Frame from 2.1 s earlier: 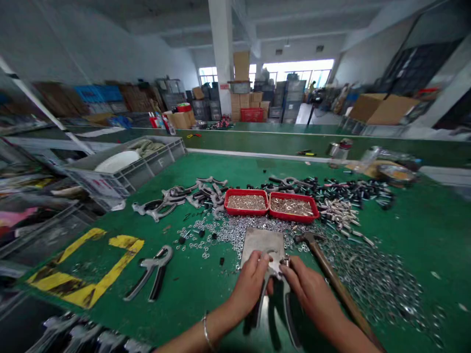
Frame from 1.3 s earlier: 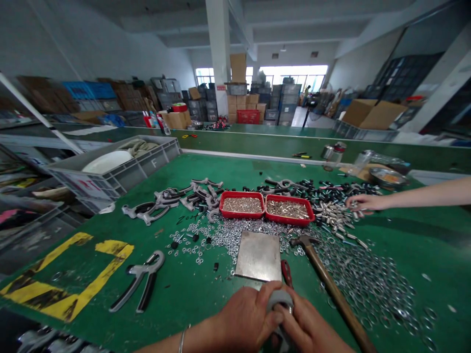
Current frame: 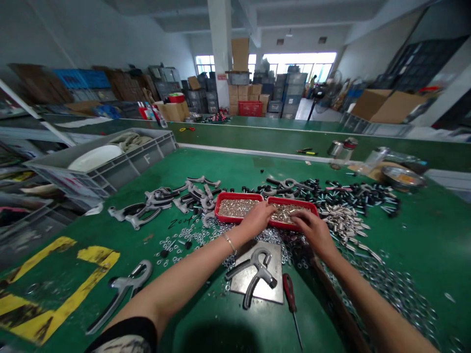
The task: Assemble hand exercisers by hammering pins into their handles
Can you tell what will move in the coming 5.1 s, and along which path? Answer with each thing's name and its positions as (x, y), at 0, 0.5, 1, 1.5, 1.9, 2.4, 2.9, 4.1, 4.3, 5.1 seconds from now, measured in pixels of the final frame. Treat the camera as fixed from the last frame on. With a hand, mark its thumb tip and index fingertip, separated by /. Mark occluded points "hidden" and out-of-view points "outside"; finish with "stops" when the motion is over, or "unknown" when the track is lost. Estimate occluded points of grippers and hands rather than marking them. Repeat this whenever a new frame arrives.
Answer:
grey and black hand exerciser: (256, 271) (261, 273) (260, 274) (261, 273) (263, 272) (261, 264) (267, 274) (264, 273) (264, 273) (266, 279)
wooden-handled claw hammer: (326, 283) (326, 283) (326, 283) (332, 287) (309, 274) (343, 280) (349, 281) stops
red-handled screwdriver: (291, 299) (291, 299) (291, 299) (291, 299) (291, 299) (291, 299) (299, 280) (297, 260) stops
left hand: (272, 214)/(277, 214) (257, 260)/(258, 260) (255, 259)/(255, 262) (260, 261)/(259, 264) (265, 291)/(263, 265) (261, 275)/(258, 245) (265, 291)/(261, 260) (234, 215)/(238, 214) (236, 252)/(238, 252) (263, 266)/(262, 268)
right hand: (294, 218)/(290, 218) (276, 252)/(275, 256) (266, 251)/(262, 254) (317, 273)/(322, 271) (301, 269)/(300, 273) (332, 263)/(334, 275) (295, 282)/(301, 279) (258, 206)/(257, 206) (272, 228)/(273, 231) (269, 264)/(269, 269)

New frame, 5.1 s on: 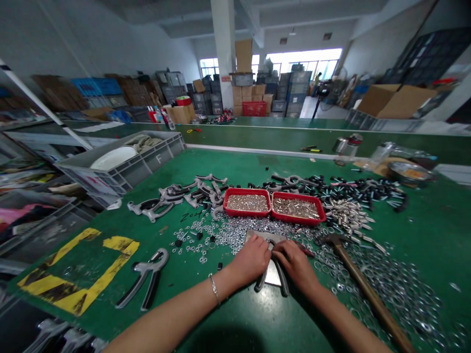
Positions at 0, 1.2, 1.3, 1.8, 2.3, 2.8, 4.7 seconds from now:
grey and black hand exerciser: (272, 265) (268, 258) (270, 260) (269, 262) (269, 262) (270, 259) (254, 262)
wooden-handled claw hammer: (356, 276) (356, 276) (356, 276) (349, 265) (311, 268) (299, 268) hidden
left hand: (270, 253)/(268, 256) (267, 257)/(270, 255) (266, 259)/(273, 255) (249, 200)/(245, 194) (247, 201)/(251, 203) (261, 235)/(264, 237) (239, 270)/(240, 268)
right hand: (275, 251)/(275, 255) (280, 272)/(268, 255) (287, 274)/(272, 257) (356, 281)/(363, 287) (320, 287)/(315, 280) (301, 278)/(305, 288) unknown

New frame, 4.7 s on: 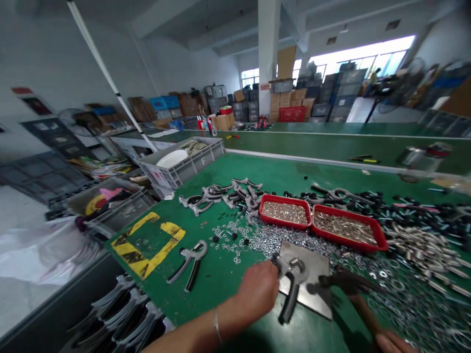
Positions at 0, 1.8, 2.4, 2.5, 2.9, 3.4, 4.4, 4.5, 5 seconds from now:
grey and black hand exerciser: (291, 277) (192, 259) stops
grey and black T-shaped exerciser handle: hidden (238, 263) (261, 293) (267, 299) (272, 308) (277, 310) outside outside (300, 285)
small steel coil spring: hidden hidden (297, 320) (299, 317) (304, 322) (314, 317) (326, 330) (325, 340) (296, 270)
left hand: (274, 282)/(274, 280) (236, 261)/(241, 261) (281, 296)/(280, 300) (294, 306)/(294, 313) (296, 309)/(296, 316) (302, 321)/(300, 321) outside outside/(326, 350) (308, 277)/(308, 285)

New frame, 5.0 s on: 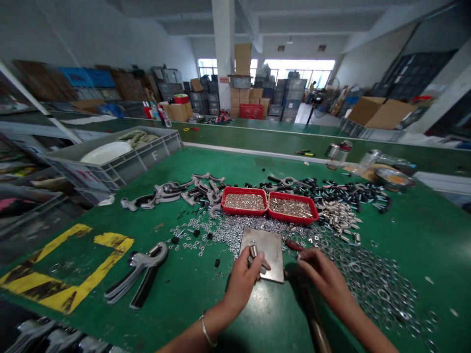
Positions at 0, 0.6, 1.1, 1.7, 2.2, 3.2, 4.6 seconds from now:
grey and black T-shaped exerciser handle: (257, 262) (266, 272) (257, 252) (269, 262) (267, 271) (265, 272) (265, 277)
small steel coil spring: (253, 250) (263, 257) (251, 236) (259, 240) (256, 248) (255, 253) (260, 258)
adjusting screw with black knob: hidden hidden (329, 230) (296, 250) (281, 266) (274, 277) (275, 280)
left hand: (262, 253)/(263, 260) (271, 261)/(271, 260) (264, 241)/(265, 247) (267, 239)/(271, 248) (265, 251)/(271, 256) (262, 258)/(264, 263) (263, 260)/(266, 263)
right hand: (299, 262)/(298, 261) (275, 282)/(271, 270) (324, 234)/(318, 233) (312, 245)/(308, 238) (288, 278)/(283, 266) (273, 285)/(274, 276) (271, 288)/(273, 285)

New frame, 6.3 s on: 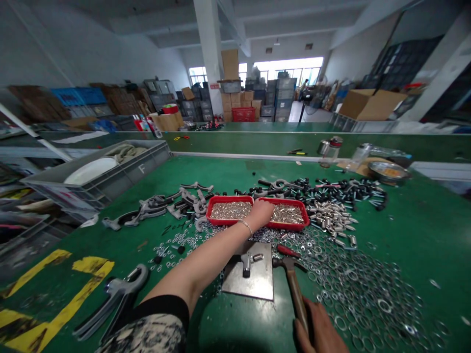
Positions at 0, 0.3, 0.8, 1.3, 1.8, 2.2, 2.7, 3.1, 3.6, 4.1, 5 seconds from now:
wooden-handled claw hammer: hidden (303, 306) (298, 303) (300, 279) (290, 269) (292, 272) (299, 285) stops
grey and black T-shaped exerciser handle: (245, 261) (245, 261) (245, 261) (246, 260) (246, 259) (243, 260) (246, 259) (254, 271) (265, 327) (270, 331) outside
grey and black hooked exerciser handle: hidden hidden hidden hidden hidden hidden hidden (203, 255) (248, 298) (257, 290) (261, 316)
small steel coil spring: (258, 258) (258, 258) (258, 258) (257, 258) (257, 256) (257, 263) (260, 259) (268, 263) (268, 297) (272, 299) (277, 326)
left hand: (272, 212)/(272, 211) (266, 230)/(272, 231) (278, 326)/(291, 322) (249, 250)/(250, 253) (252, 277)/(246, 234) (243, 270)/(238, 233) (198, 224)/(203, 223) (197, 235)/(201, 232) (253, 286)/(251, 292) (257, 293)/(260, 293) (256, 336)/(260, 327)

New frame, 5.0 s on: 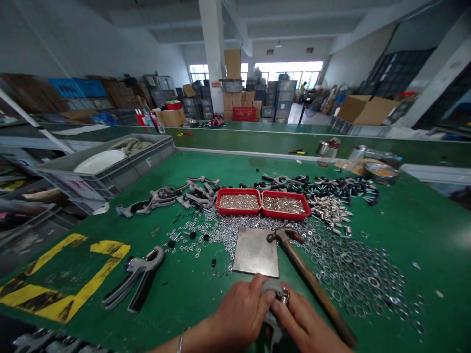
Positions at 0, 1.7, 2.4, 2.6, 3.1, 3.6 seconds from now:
wooden-handled claw hammer: (304, 273) (304, 273) (302, 261) (301, 257) (300, 250) (292, 254)
grey and black T-shaped exerciser handle: (274, 324) (261, 264) stops
grey and black hooked exerciser handle: (269, 289) (257, 249) (256, 247) (255, 247) (261, 246) (260, 248)
small steel coil spring: (284, 295) (268, 253) stops
left hand: (271, 296)/(272, 293) (276, 203)/(274, 205) (260, 224)/(260, 229) (249, 236)/(248, 241) (256, 246)/(253, 248) (260, 255)/(258, 248)
right hand: (274, 301)/(263, 291) (283, 201)/(281, 202) (271, 238)/(273, 242) (270, 240)/(272, 244) (292, 253)/(298, 253) (290, 260)/(291, 265)

